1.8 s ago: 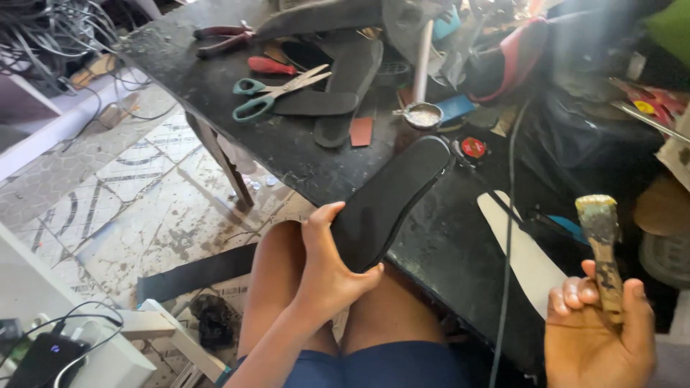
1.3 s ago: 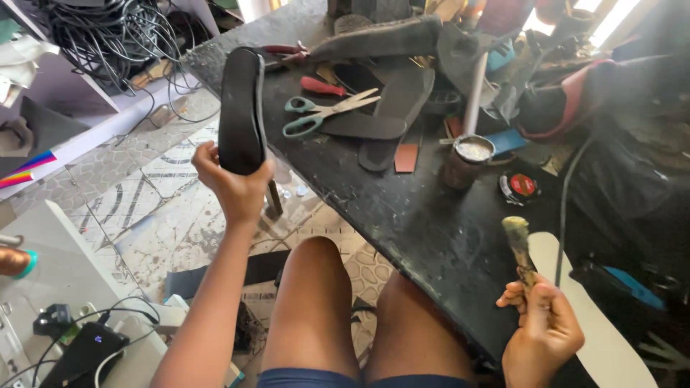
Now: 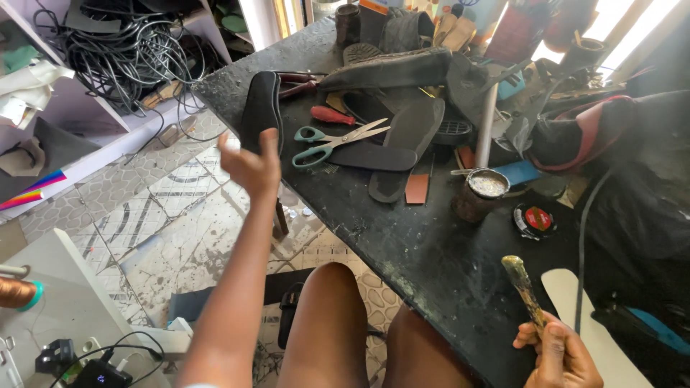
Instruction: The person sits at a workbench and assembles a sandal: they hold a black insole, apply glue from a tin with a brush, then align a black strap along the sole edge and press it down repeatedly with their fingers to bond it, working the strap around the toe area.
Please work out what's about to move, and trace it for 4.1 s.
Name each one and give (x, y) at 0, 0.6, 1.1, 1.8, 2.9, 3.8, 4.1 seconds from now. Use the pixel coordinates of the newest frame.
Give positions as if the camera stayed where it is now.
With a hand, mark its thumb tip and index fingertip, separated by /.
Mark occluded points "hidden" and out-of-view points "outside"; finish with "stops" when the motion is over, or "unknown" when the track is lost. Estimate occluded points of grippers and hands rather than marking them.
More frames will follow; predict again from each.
wooden glue brush: (525, 293) (536, 296) (566, 199) (504, 178) (524, 216) stops
left hand: (271, 134)/(223, 135) (315, 241)/(295, 231) (429, 227)/(424, 219) (427, 227)/(422, 221) (423, 228)/(419, 222) (422, 226)/(420, 223) (400, 210)/(394, 201)
right hand: (555, 323)/(541, 320) (562, 319)/(522, 317) (579, 230)/(573, 225) (515, 191)/(525, 192) outside outside outside

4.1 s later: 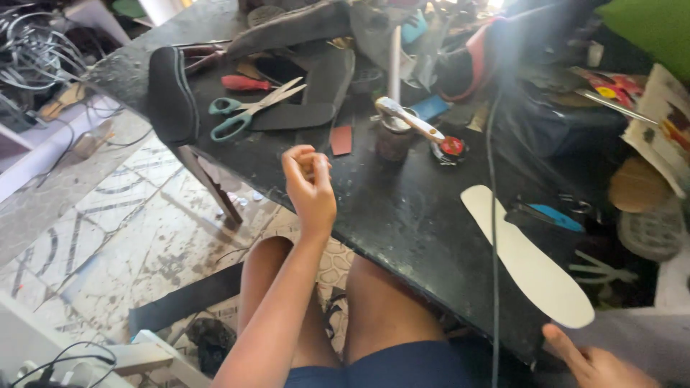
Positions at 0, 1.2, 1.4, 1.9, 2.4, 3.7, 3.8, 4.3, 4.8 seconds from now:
black insole: (291, 116) (302, 82) (320, 67) (333, 247) (327, 257) (329, 230) (329, 229) (325, 232) (305, 198)
grey-edged black sole: (328, 88) (319, 25) (356, 21) (404, 240) (387, 252) (378, 220) stops
left hand: (319, 157)/(312, 150) (276, 147)/(248, 122) (280, 143)/(260, 121) (329, 248)/(316, 218) (321, 253)/(322, 229) (314, 230)/(323, 205) (315, 229)/(325, 207) (295, 228)/(323, 204) (288, 184)/(264, 170)
right hand: (568, 335)/(572, 314) (331, 34)/outside (371, 16)/outside (410, 267)/(426, 234) (400, 273)/(415, 240) (414, 172)/(415, 126) (414, 173)/(414, 126) (423, 175)/(438, 130) (422, 205)/(407, 203)

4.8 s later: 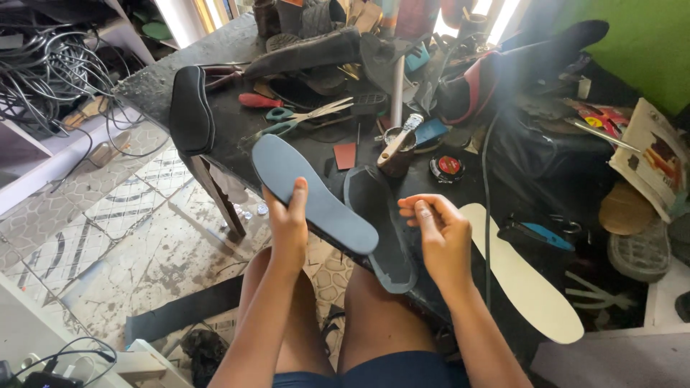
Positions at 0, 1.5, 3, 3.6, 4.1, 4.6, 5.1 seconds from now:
black insole: (313, 196) (357, 237) (360, 235) (353, 228) (343, 206) stops
grey-edged black sole: (381, 226) (350, 238) (349, 235) (346, 229) (337, 210) (342, 205) (342, 206)
left hand: (300, 180)/(277, 168) (307, 227)/(341, 217) (319, 214)/(362, 192) (322, 192)/(352, 180) (311, 173)/(341, 164) (313, 168)/(351, 160) (310, 166)/(350, 158)
right hand: (419, 203)/(406, 201) (361, 292)/(379, 246) (353, 285)/(387, 241) (407, 258)/(409, 244) (366, 281)/(386, 233) (362, 280)/(385, 239) (382, 270)/(384, 246)

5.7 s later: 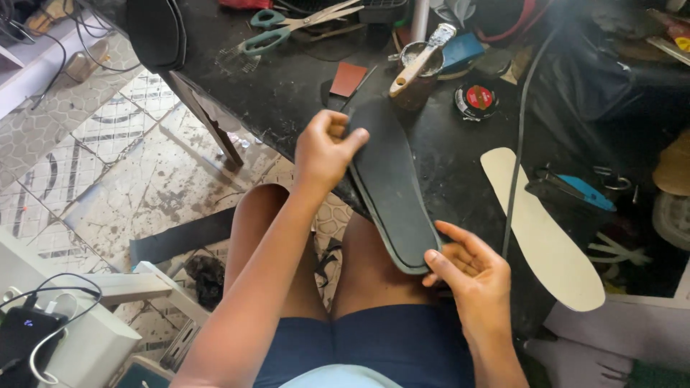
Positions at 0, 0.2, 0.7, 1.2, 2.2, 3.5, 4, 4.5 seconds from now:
black insole: (392, 183) (401, 197) (420, 210) (414, 212) (412, 204) (415, 213) stops
grey-edged black sole: (388, 188) (397, 201) (420, 213) (415, 214) (414, 206) (419, 214) stops
left hand: (365, 133)/(344, 121) (380, 147)/(359, 134) (418, 159)/(436, 136) (441, 179)/(437, 158) (430, 167)/(431, 152) stops
right hand: (430, 255)/(435, 230) (431, 269)/(441, 234) (403, 280)/(423, 252) (440, 238)/(444, 230) (441, 172)/(450, 153) (455, 174)/(461, 172) (404, 275)/(400, 266) (404, 270)/(395, 256)

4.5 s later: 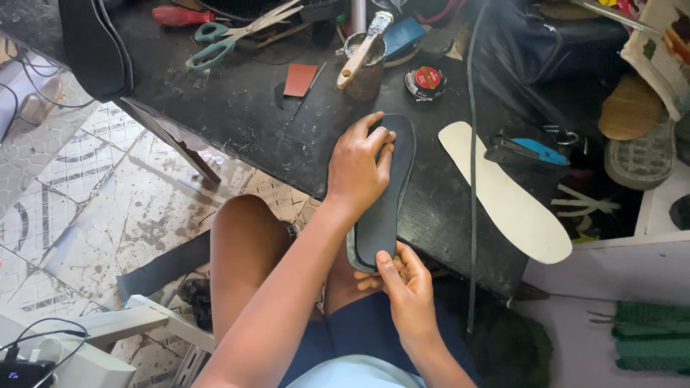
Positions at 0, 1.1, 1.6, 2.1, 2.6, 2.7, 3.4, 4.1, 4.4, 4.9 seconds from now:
black insole: (384, 192) (367, 196) (361, 171) (346, 163) (343, 161) (343, 162) (338, 163) (355, 169) stops
grey-edged black sole: (384, 195) (367, 199) (361, 171) (347, 166) (343, 163) (344, 163) (339, 166) (355, 172) stops
left hand: (390, 147)/(388, 140) (359, 146)/(347, 121) (294, 165)/(290, 158) (294, 165)/(284, 170) (268, 175)/(278, 175) (269, 173)/(279, 174) (281, 170)/(271, 176) (287, 176)/(278, 182) (289, 176)/(278, 180) (281, 172)/(274, 174)
right hand: (382, 254)/(373, 243) (394, 257)/(382, 253) (425, 163)/(421, 155) (333, 173)/(318, 140) (293, 192)/(281, 145) (295, 192)/(282, 146) (333, 193)/(323, 141) (422, 184)/(416, 143) (422, 182)/(415, 141) (418, 195)/(415, 153)

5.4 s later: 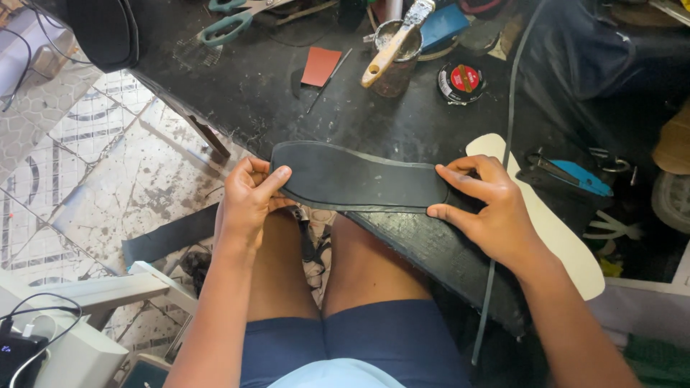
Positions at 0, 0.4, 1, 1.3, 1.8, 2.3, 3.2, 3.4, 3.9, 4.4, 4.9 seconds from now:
black insole: (360, 179) (360, 179) (360, 180) (357, 179) (345, 172) (347, 173) (344, 174) (341, 164) (348, 166) stops
grey-edged black sole: (360, 182) (360, 182) (360, 183) (357, 182) (345, 176) (347, 177) (345, 178) (342, 168) (348, 170) stops
left hand: (286, 167)/(278, 170) (287, 168)/(278, 172) (286, 171)/(276, 171) (285, 168)/(276, 169) (281, 165)/(272, 165) (277, 166)/(276, 168) (277, 161)/(270, 166) (272, 144)/(266, 147) (282, 154)/(302, 134) (385, 197)/(390, 181) (388, 197)/(388, 181)
right hand: (432, 216)/(439, 170) (439, 214)/(438, 169) (443, 210)/(443, 173) (441, 202)/(437, 176) (412, 197)/(403, 165) (419, 197)/(405, 172) (413, 205)/(412, 173) (413, 204)/(407, 172) (411, 205)/(407, 173) (430, 202)/(433, 174) (435, 188)/(435, 175)

